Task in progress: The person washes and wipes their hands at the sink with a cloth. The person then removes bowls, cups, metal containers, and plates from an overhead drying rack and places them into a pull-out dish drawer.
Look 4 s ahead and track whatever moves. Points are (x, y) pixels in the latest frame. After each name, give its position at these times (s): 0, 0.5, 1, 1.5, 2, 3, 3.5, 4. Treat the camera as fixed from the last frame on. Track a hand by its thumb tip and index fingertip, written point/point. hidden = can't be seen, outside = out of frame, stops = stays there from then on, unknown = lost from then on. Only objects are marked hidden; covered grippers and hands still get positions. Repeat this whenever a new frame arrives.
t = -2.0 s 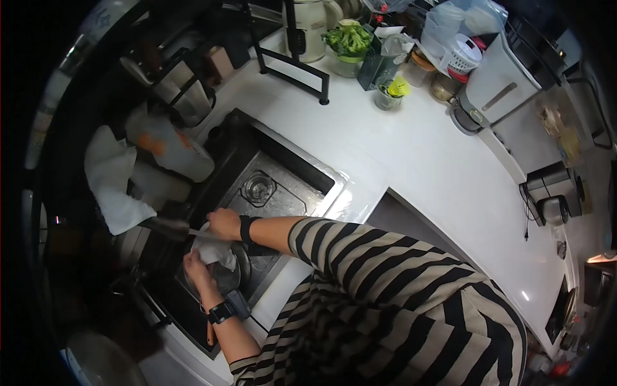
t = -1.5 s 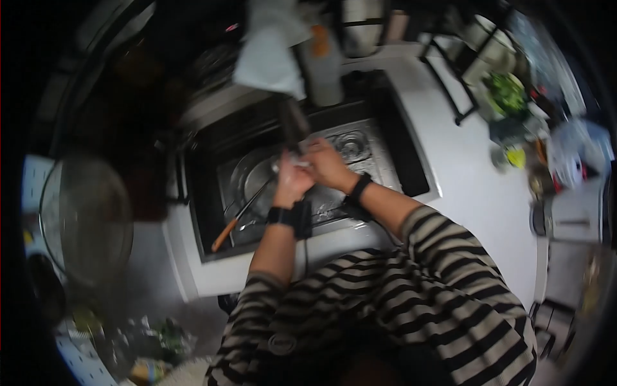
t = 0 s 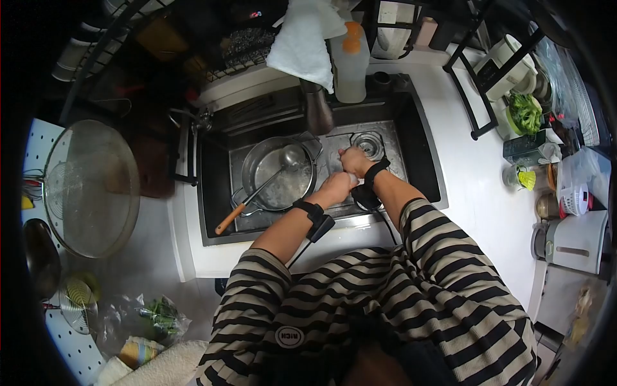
small white dishcloth: (353, 179) (326, 164) (324, 153) (325, 155) (328, 162) (327, 163) (327, 164) (337, 164)
left hand: (356, 184)/(350, 186) (317, 154)/(326, 158) (316, 148)/(321, 149) (312, 151)/(320, 153) (322, 142)/(331, 144) (314, 151)/(337, 155) (321, 161)/(329, 155) (337, 153)/(348, 162)
right hand: (339, 154)/(344, 157) (333, 146)/(331, 149) (326, 147)/(326, 141) (330, 138)/(325, 129) (324, 141)/(328, 140) (312, 166)/(311, 162) (325, 146)/(326, 142) (325, 141)/(322, 144)

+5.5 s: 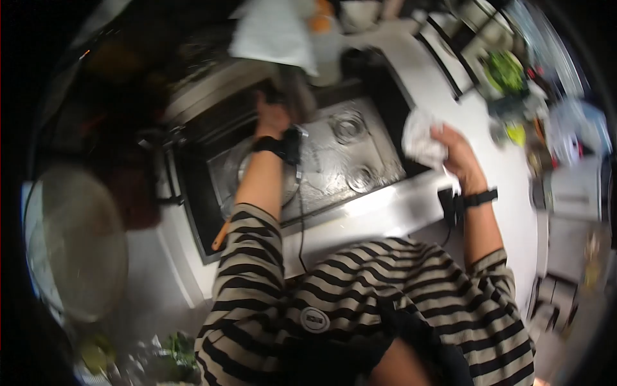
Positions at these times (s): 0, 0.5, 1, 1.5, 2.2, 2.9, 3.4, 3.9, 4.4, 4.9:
small white dishcloth: (422, 138) (518, 154) (472, 174) (392, 196) (197, 262) (370, 214) (273, 220) (191, 166) (175, 88) (167, 95)
left hand: (256, 89)/(281, 92) (254, 93)/(271, 86) (305, 173)/(314, 172) (307, 297)/(314, 290) (257, 353)/(261, 348) (267, 297)/(271, 293) (240, 222)/(255, 209) (156, 163)/(160, 159) (154, 66)/(147, 67) (275, 178)/(268, 160)
right hand: (433, 130)/(427, 124) (541, 163)/(539, 163) (469, 171)/(478, 157) (372, 235)/(376, 198) (201, 306)/(187, 275) (371, 244)/(357, 232) (301, 273)/(275, 268) (430, 170)/(421, 157) (455, 175)/(449, 163) (494, 183)/(476, 159)

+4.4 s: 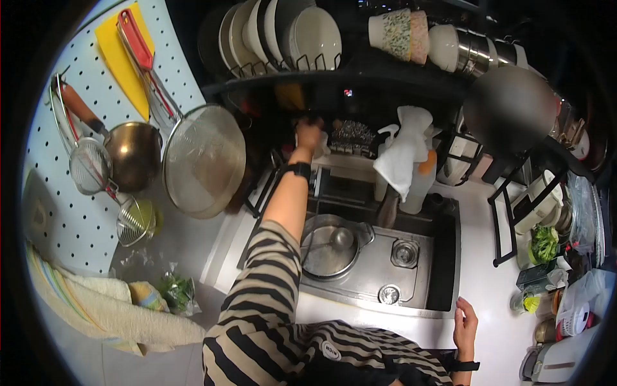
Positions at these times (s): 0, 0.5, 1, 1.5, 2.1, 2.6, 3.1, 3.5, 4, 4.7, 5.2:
green floral bowl with yellow rim: (391, 34) (391, 34) (391, 34) (392, 34) (399, 28) (422, 14) (389, 362) outside outside outside outside
pink floral bowl with yellow rim: (418, 37) (418, 37) (418, 37) (419, 40) (423, 29) (478, 44) (399, 362) outside outside outside outside
left hand: (316, 121)/(310, 116) (346, 247)/(348, 235) (351, 291)/(344, 287) (319, 320)/(314, 307) (305, 326)/(301, 314) (323, 280)/(331, 242) (362, 353)/(406, 356) outside outside outside outside
right hand: (458, 312)/(459, 302) (475, 309)/(471, 292) (566, 145)/(570, 139) (404, 12)/(420, 16) (409, 18)/(415, 19) (486, 5)/outside outside outside outside outside outside

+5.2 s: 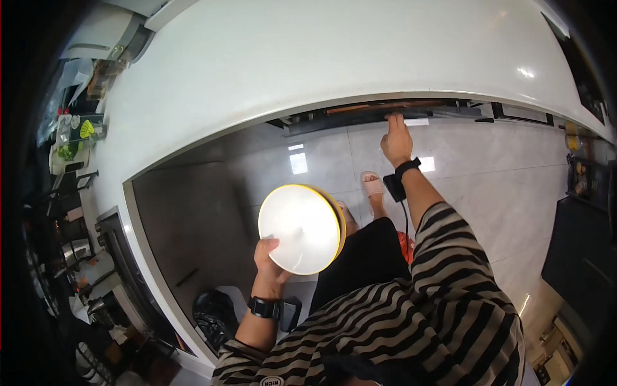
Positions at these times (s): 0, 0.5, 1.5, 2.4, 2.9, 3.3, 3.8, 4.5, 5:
green floral bowl with yellow rim: (323, 224) (344, 211) (380, 203) (350, 223) (336, 230) (323, 238) (328, 235) (345, 214) (367, 209)
pink floral bowl with yellow rim: (300, 230) (339, 211) (379, 202) (343, 228) (329, 235) (321, 245) (326, 242) (342, 215) (359, 214)
pull-out dish drawer: (378, 115) (389, 142) (390, 151) stops
small white bowl: hidden (435, 129) (435, 129) (434, 126) (312, 149) hidden hidden hidden hidden
left hand: (273, 239)/(291, 218) (314, 216)/(330, 201) (348, 187)/(369, 189) (316, 224)/(335, 217) (303, 235)/(322, 222) (297, 243)/(318, 219) (299, 242)/(319, 224) (317, 215)/(335, 208) (333, 207)/(349, 200)
right hand: (390, 135)/(388, 118) (399, 203)/(398, 186) (398, 235)/(395, 224) (443, 128)/(445, 129) (345, 152)/(340, 151) (326, 127)/(327, 123) (321, 109)/(322, 100) (403, 154)/(405, 142) (361, 141)/(355, 125)

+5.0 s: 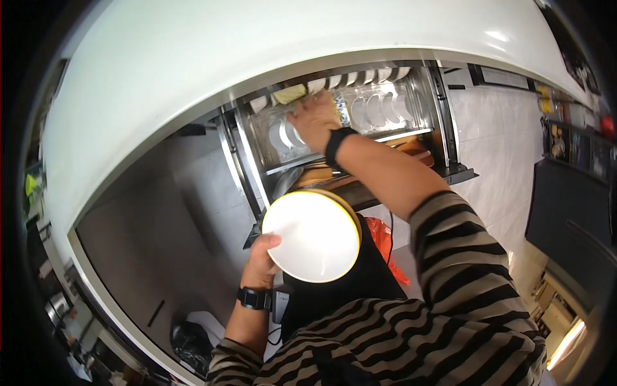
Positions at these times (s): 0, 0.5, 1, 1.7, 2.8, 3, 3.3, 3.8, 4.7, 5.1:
green floral bowl with yellow rim: (321, 230) (321, 238) (319, 234) (330, 210) (355, 167) (341, 200) (340, 177) (335, 191) (355, 176) (386, 123)
pink floral bowl with yellow rim: (310, 237) (310, 246) (308, 242) (322, 217) (355, 165) (385, 151) (410, 104) (398, 104) (404, 104) (410, 102)
small white bowl: (301, 129) (293, 129) (392, 105) (401, 106) (408, 105) stops
left hand: (273, 237)/(296, 219) (276, 245)/(295, 223) (272, 239)/(296, 220) (284, 212)/(307, 196) (309, 143)/(337, 145) (324, 156)/(336, 155) (318, 169)/(328, 163) (309, 183)/(323, 180) (329, 170)/(336, 160) (397, 111)/(357, 101)
right hand: (304, 132)/(295, 113) (303, 132)/(289, 121) (393, 127)/(395, 81) (415, 115)/(395, 93) (386, 209)/(383, 196) (408, 185)/(404, 181) (431, 109)/(420, 112) (414, 96)/(407, 103) (421, 94)/(431, 100) (423, 96)/(423, 89)

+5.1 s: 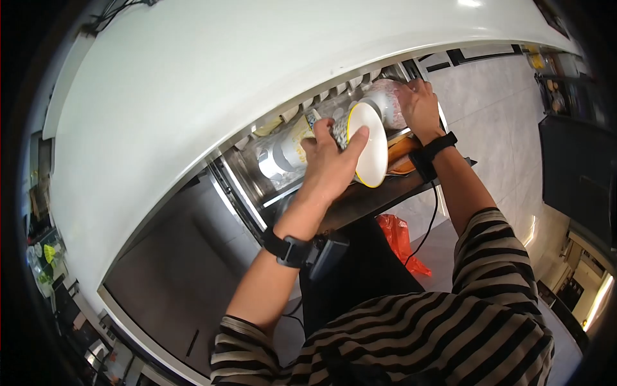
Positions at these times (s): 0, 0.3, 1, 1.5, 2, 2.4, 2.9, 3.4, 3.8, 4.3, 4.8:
green floral bowl with yellow rim: (358, 143) (357, 114) (353, 108) (349, 106) (352, 106) (360, 101) (363, 103) (354, 110) (355, 108) (365, 108) (371, 103)
pink floral bowl with yellow rim: (388, 103) (388, 100) (388, 96) (385, 98) (389, 99) (391, 94) (391, 95) (386, 99) (378, 102) (392, 98) (401, 93)
left hand: (364, 130)/(326, 124) (380, 108)/(323, 98) (379, 109)/(329, 96) (374, 102)/(329, 96) (376, 98)/(331, 92) (379, 96)/(336, 94) (380, 96)/(339, 99) (369, 107)/(335, 110) (368, 107)/(336, 112) (374, 107)/(341, 107) (380, 103)/(344, 100)
right hand: (400, 94)/(398, 85) (387, 104)/(403, 84) (384, 113)/(411, 85) (385, 112)/(408, 85) (388, 111)/(410, 86) (386, 110)/(407, 85) (388, 112)/(409, 86) (385, 120)/(402, 87) (386, 118)/(386, 105) (408, 107)/(409, 103) (415, 100)/(419, 94)

